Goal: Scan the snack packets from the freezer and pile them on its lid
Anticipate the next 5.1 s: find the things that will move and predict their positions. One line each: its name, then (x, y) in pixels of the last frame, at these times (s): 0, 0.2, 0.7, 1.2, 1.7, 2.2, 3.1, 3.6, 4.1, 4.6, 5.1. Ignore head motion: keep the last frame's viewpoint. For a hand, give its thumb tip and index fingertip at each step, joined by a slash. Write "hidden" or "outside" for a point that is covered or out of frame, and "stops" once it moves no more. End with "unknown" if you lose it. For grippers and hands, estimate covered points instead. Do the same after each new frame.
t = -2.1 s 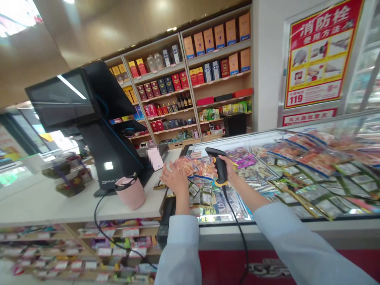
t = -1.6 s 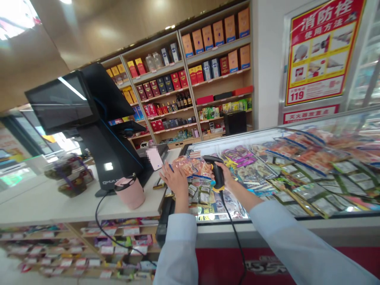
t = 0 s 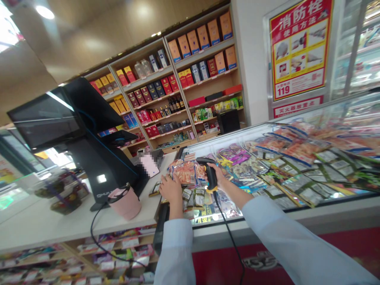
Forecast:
black and yellow barcode scanner: (210, 173) (210, 172) (210, 173) (242, 159) (294, 136) (307, 142) (314, 146) (310, 153) stops
green and silver snack packet: hidden hidden hidden hidden hidden (279, 171) (244, 152) (237, 150) (236, 147) (238, 148) (241, 148)
left hand: (173, 175)/(167, 175) (173, 175)/(167, 175) (173, 175)/(166, 174) (174, 174)/(167, 174) (207, 148)/(199, 143) (286, 175)/(272, 157) (241, 152)/(245, 149) (234, 152)/(232, 147) (237, 148)/(227, 143) (239, 148)/(232, 145) (240, 148)/(234, 145)

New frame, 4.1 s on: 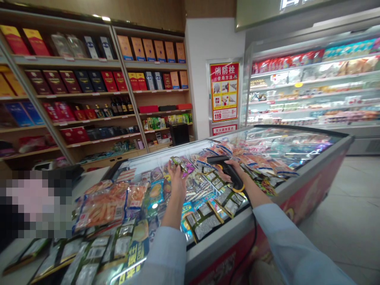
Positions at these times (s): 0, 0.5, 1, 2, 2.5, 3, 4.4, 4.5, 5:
black and yellow barcode scanner: (229, 169) (229, 170) (230, 170) (233, 163) (178, 162) (147, 189) (192, 148) (205, 144) (242, 157)
green and silver snack packet: (177, 165) (180, 165) (182, 165) (181, 171) (89, 175) (84, 202) (73, 213) (73, 213) hidden
left hand: (179, 166)/(169, 159) (180, 165)/(175, 161) (182, 165)/(177, 161) (178, 165)/(178, 165) (99, 171)/(99, 170) (84, 201)/(77, 196) (123, 173)/(111, 163) (156, 167)/(145, 155) (209, 173)/(201, 163)
right hand: (226, 162)/(222, 168) (227, 162)/(224, 168) (227, 162)/(224, 167) (232, 156)/(227, 161) (180, 152)/(174, 160) (146, 177)/(140, 186) (196, 136)/(188, 145) (208, 133)/(201, 141) (243, 150)/(236, 153)

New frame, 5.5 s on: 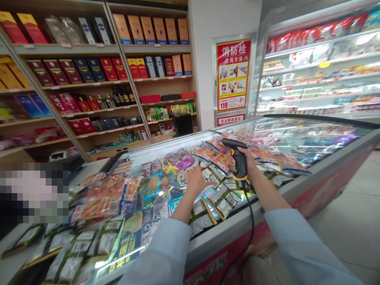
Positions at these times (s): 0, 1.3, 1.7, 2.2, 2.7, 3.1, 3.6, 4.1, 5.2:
black and yellow barcode scanner: (239, 158) (213, 162) (213, 161) (217, 157) (178, 184) (126, 219) (127, 243) (124, 252) (216, 192)
green and silver snack packet: (208, 177) (168, 158) (166, 155) (168, 155) (100, 189) (37, 261) (46, 268) (49, 267) (43, 265)
green and silver snack packet: hidden (199, 219) (199, 219) (199, 219) (199, 219) (199, 219) (199, 219) (199, 219) (184, 175)
left hand: (214, 182)/(202, 169) (171, 166)/(165, 151) (169, 164)/(163, 149) (171, 165)/(165, 150) (99, 194)/(89, 184) (16, 273)/(14, 261) (18, 276)/(24, 267) (18, 281)/(4, 280) (182, 187)/(179, 174)
right hand: (238, 149)/(231, 152) (206, 158)/(205, 165) (207, 157)/(204, 163) (212, 150)/(208, 157) unknown

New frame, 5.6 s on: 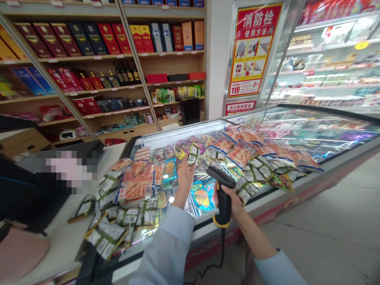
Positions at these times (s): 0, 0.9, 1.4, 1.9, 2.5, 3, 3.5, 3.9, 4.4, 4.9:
black and yellow barcode scanner: (224, 196) (230, 197) (200, 187) (155, 206) (155, 207) (155, 206) (182, 185) (255, 158) (278, 162) (278, 163)
green and silver snack packet: (192, 154) (195, 155) (71, 181) (81, 224) (75, 239) (64, 251) (65, 258) stops
left hand: (194, 164)/(188, 153) (196, 164)/(186, 152) (104, 184)/(51, 185) (103, 215)/(81, 216) (87, 225)/(65, 229) (80, 232)/(53, 239) (87, 221)/(49, 224) (181, 165)/(168, 153) (220, 162)/(216, 151) (237, 167)/(232, 155)
right hand: (221, 186)/(216, 191) (232, 186)/(223, 190) (203, 179)/(193, 184) (153, 192)/(146, 201) (152, 196)/(145, 205) (151, 191)/(145, 203) (181, 172)/(174, 180) (257, 148)/(247, 152) (282, 153)/(272, 157) (281, 155)/(271, 158)

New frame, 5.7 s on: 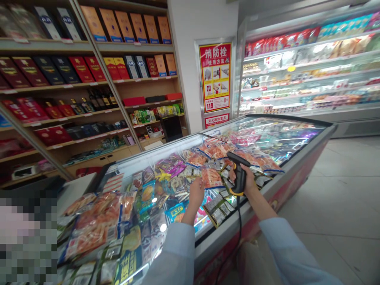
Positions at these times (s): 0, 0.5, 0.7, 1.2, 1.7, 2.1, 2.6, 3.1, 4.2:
black and yellow barcode scanner: (239, 173) (217, 163) (215, 166) (216, 168) (218, 167) (227, 162) (146, 194) (128, 222) (129, 222)
orange snack packet with blue edges: (211, 177) (180, 162) (174, 163) (170, 162) (172, 162) (145, 164) outside outside outside
left hand: (203, 181)/(204, 183) (175, 171)/(175, 168) (170, 172)/(171, 167) (167, 172)/(167, 166) (167, 172)/(165, 165) (143, 178)/(145, 178) outside outside outside
right hand: (240, 165)/(234, 168) (215, 155)/(210, 158) (213, 159)/(208, 163) (214, 161)/(208, 167) (217, 160)/(211, 165) (229, 156)/(220, 161) (147, 183)/(139, 195) (126, 209)/(119, 221) (126, 209)/(119, 220)

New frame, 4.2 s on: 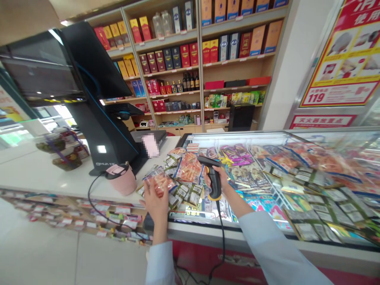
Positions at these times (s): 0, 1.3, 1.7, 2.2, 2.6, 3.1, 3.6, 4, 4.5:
black and yellow barcode scanner: (213, 177) (266, 162) outside outside (379, 200) outside stops
orange snack packet with blue edges: (159, 182) (168, 177) stops
left hand: (165, 184)/(154, 177) (184, 172)/(171, 163) (256, 160)/(250, 146) (272, 176)/(269, 164) (276, 181)/(271, 174) (277, 178)/(270, 174) (285, 182)/(277, 171) (281, 177)/(270, 176) (268, 174)/(261, 174)
right hand: (213, 167)/(206, 171) (271, 153)/(258, 157) outside/(370, 168) outside/(368, 189) stops

